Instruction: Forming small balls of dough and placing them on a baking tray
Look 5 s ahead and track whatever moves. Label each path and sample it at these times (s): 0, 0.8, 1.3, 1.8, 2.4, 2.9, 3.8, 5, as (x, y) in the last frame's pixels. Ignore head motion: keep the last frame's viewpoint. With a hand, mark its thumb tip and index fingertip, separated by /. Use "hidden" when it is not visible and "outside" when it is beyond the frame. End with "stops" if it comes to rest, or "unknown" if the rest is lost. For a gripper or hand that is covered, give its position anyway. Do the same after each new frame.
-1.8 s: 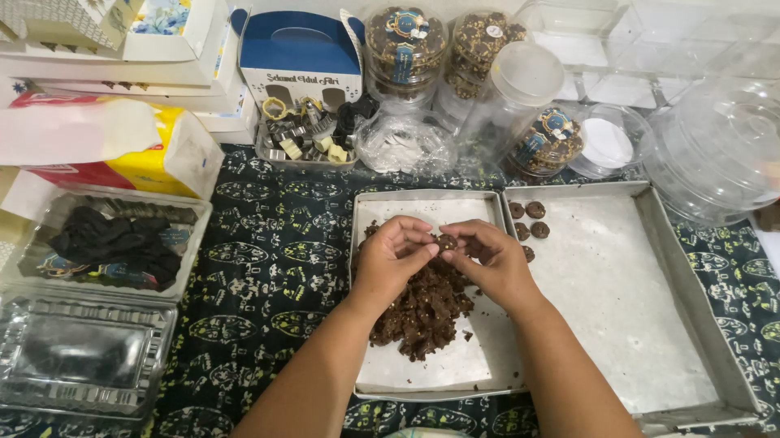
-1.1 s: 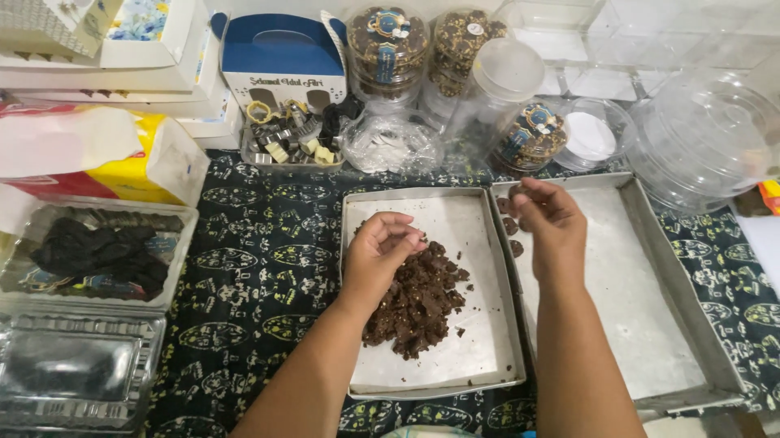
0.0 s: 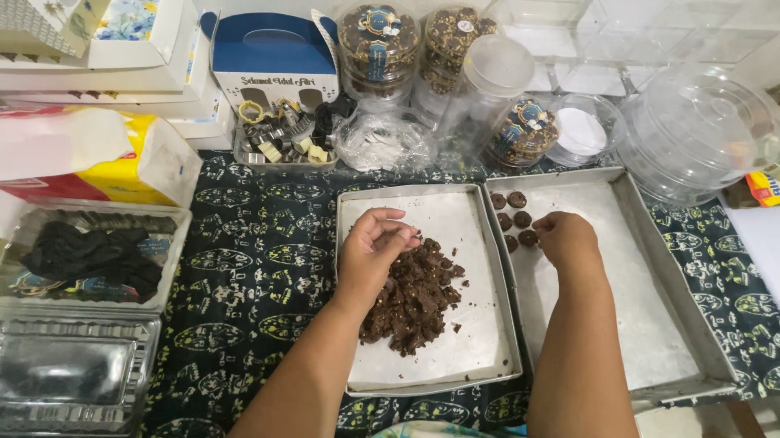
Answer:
chocolate dough ball: hidden hidden hidden hidden (444, 230) (425, 239) stops
left hand: (404, 233)/(401, 217) (398, 229)/(396, 215) (397, 229)/(396, 216) (398, 229)/(397, 216) (406, 233)/(406, 219) (413, 238)/(418, 226) (421, 243)/(419, 232) (428, 248)/(422, 231)
right hand: (542, 237)/(538, 230) (445, 257)/(432, 248) (445, 255)/(441, 249) (445, 256)/(432, 248) (450, 229)/(444, 218) (432, 242)/(433, 226) (428, 246)/(429, 223) (428, 248)/(431, 230)

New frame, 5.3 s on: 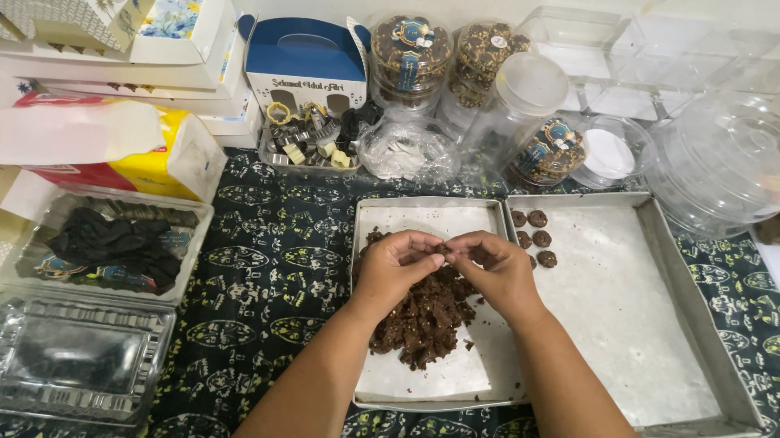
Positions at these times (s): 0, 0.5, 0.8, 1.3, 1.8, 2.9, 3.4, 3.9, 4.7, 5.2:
chocolate dough ball: (442, 249) (443, 250) (443, 249) (442, 250) (440, 249) (442, 250) (441, 249) (441, 248) (443, 252) (422, 233)
left hand: (445, 260)/(440, 239) (443, 259)/(440, 242) (441, 257)/(440, 241) (441, 255)/(438, 237) (436, 249)/(434, 238) (436, 252)/(433, 236) (436, 252)/(431, 232) (438, 253)/(436, 238) (442, 260)/(440, 243) (417, 236)/(416, 225)
right hand: (446, 259)/(449, 245) (449, 258)/(451, 249) (449, 255)/(452, 242) (450, 253)/(451, 247) (443, 257)/(447, 246) (447, 257)/(451, 246) (440, 264)/(443, 237) (445, 261)/(448, 239) (451, 255)/(454, 252) (471, 250)/(471, 249)

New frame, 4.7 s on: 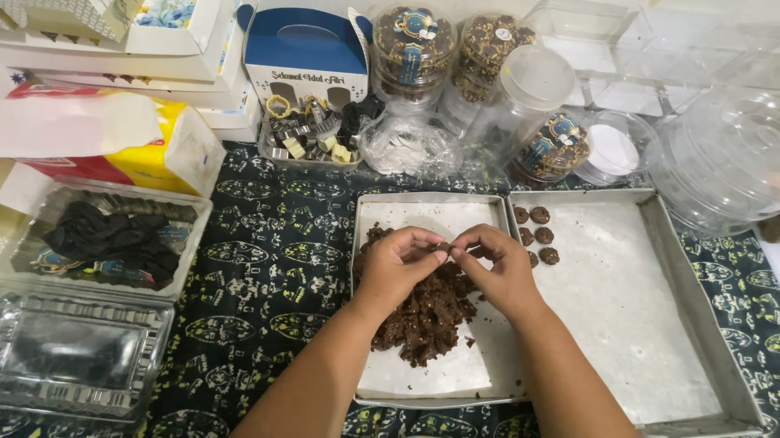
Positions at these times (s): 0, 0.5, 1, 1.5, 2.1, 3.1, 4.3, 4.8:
chocolate dough ball: (445, 248) (424, 229) (424, 230) (431, 235) (442, 245) (435, 240) (445, 247) (447, 250)
left hand: (444, 256)/(442, 239) (419, 232)/(418, 220) (417, 230)/(418, 221) (423, 234)/(425, 223) (436, 242)/(437, 231) (432, 239)/(430, 226) (445, 252)/(444, 238) (441, 251)/(443, 241)
right hand: (454, 251)/(456, 249) (473, 247)/(473, 245) (480, 286)/(471, 273) (477, 258)/(470, 249) (449, 252)/(449, 237) (456, 250)/(453, 246) (448, 250)/(451, 247) (459, 238)/(453, 239)

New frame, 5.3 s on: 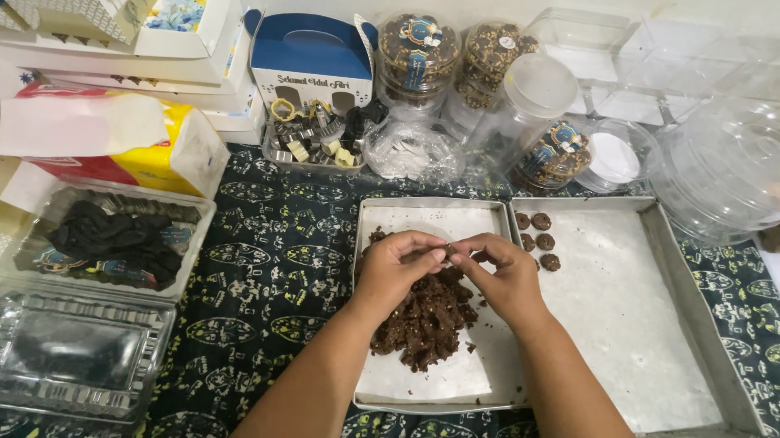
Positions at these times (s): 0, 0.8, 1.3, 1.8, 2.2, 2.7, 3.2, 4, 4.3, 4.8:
right hand: (450, 258)/(454, 249) (449, 259)/(456, 239) (447, 259)/(450, 246) (452, 257)/(455, 251) (447, 261)/(452, 248) (446, 264)/(453, 241) (455, 254)/(457, 239) (456, 254)/(459, 238) (464, 247)/(460, 237) (457, 254)/(451, 247)

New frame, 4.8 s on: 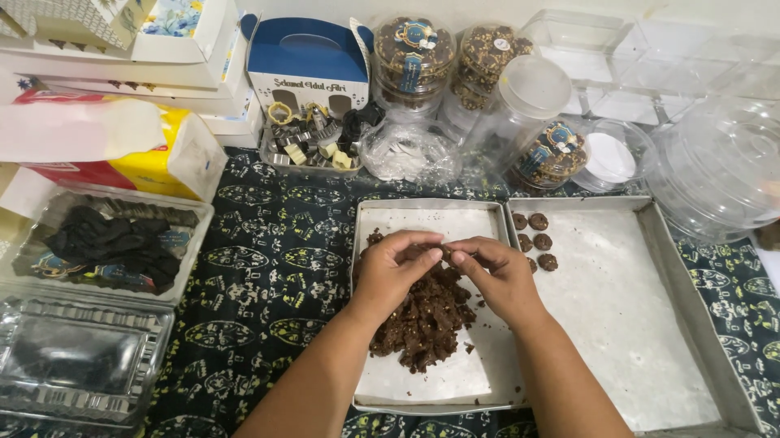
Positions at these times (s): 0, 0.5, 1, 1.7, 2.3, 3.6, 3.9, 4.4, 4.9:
chocolate dough ball: (445, 252) (447, 253) (443, 246) (444, 248) (449, 253) (581, 208) (559, 222) stops
left hand: (442, 252)/(440, 236) (446, 258)/(445, 246) (435, 252)/(437, 240) (438, 257)/(432, 236) (437, 255)/(432, 236) (417, 239)/(419, 224) (416, 239)/(417, 226) (415, 241)/(417, 228) (408, 234)/(417, 245)
right hand: (453, 254)/(447, 247) (452, 256)/(451, 252) (447, 256)/(451, 240) (446, 258)/(452, 240) (446, 266)/(449, 242) (579, 211)/(589, 203) (558, 224)/(569, 218) (569, 220)/(570, 218) (475, 253)/(463, 241)

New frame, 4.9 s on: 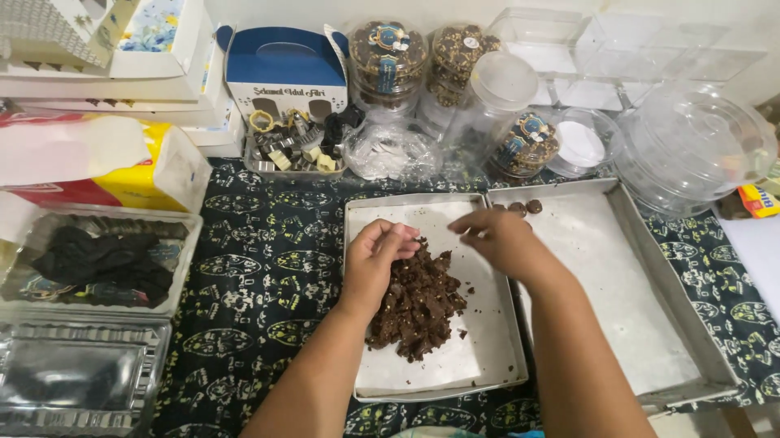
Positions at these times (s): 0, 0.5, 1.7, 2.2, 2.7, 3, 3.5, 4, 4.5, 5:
right hand: (464, 240)/(452, 230) (448, 243)/(433, 232) (472, 294)/(453, 268) (456, 286)/(451, 278) (467, 259)/(461, 252) (455, 272)/(444, 264) (471, 290)/(458, 283) (450, 257)/(443, 250) (477, 298)/(469, 292) (457, 339)/(454, 337)

